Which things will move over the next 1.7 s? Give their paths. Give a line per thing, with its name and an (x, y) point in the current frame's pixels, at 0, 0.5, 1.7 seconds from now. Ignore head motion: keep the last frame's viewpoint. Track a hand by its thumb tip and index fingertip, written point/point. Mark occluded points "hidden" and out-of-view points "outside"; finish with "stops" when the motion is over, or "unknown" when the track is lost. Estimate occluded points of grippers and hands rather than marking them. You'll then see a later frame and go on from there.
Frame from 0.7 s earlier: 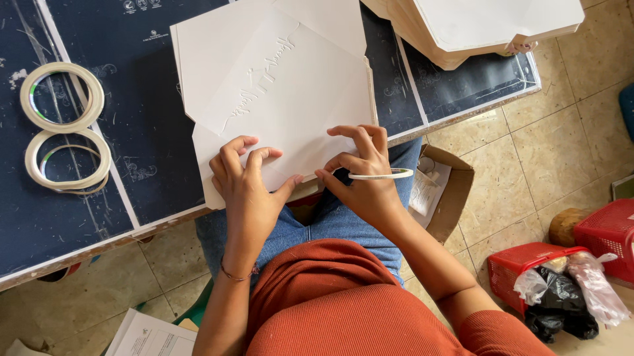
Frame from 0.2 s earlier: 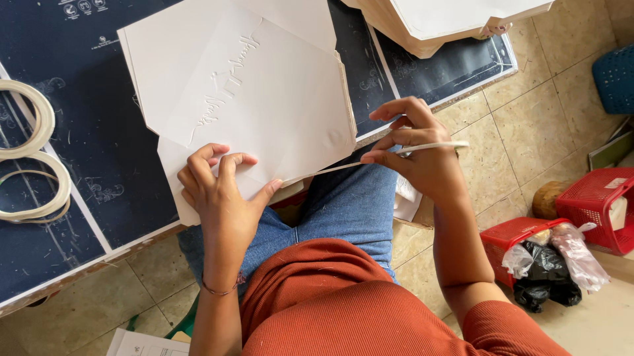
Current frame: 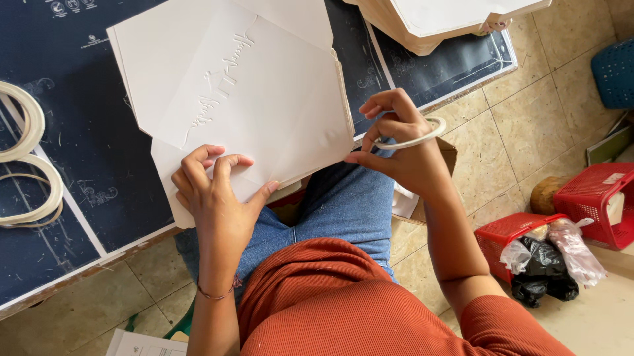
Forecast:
thin white tape roll: (410, 133) (394, 151) (391, 178)
white unfolded envelope sheet with script lettering: (235, 96) (235, 96) (207, 64)
left hand: (278, 195)/(248, 176) (306, 182)/(277, 160) (315, 141)/(279, 114)
right hand: (348, 161)/(366, 155) (345, 157)/(361, 152) (335, 155)/(341, 153)

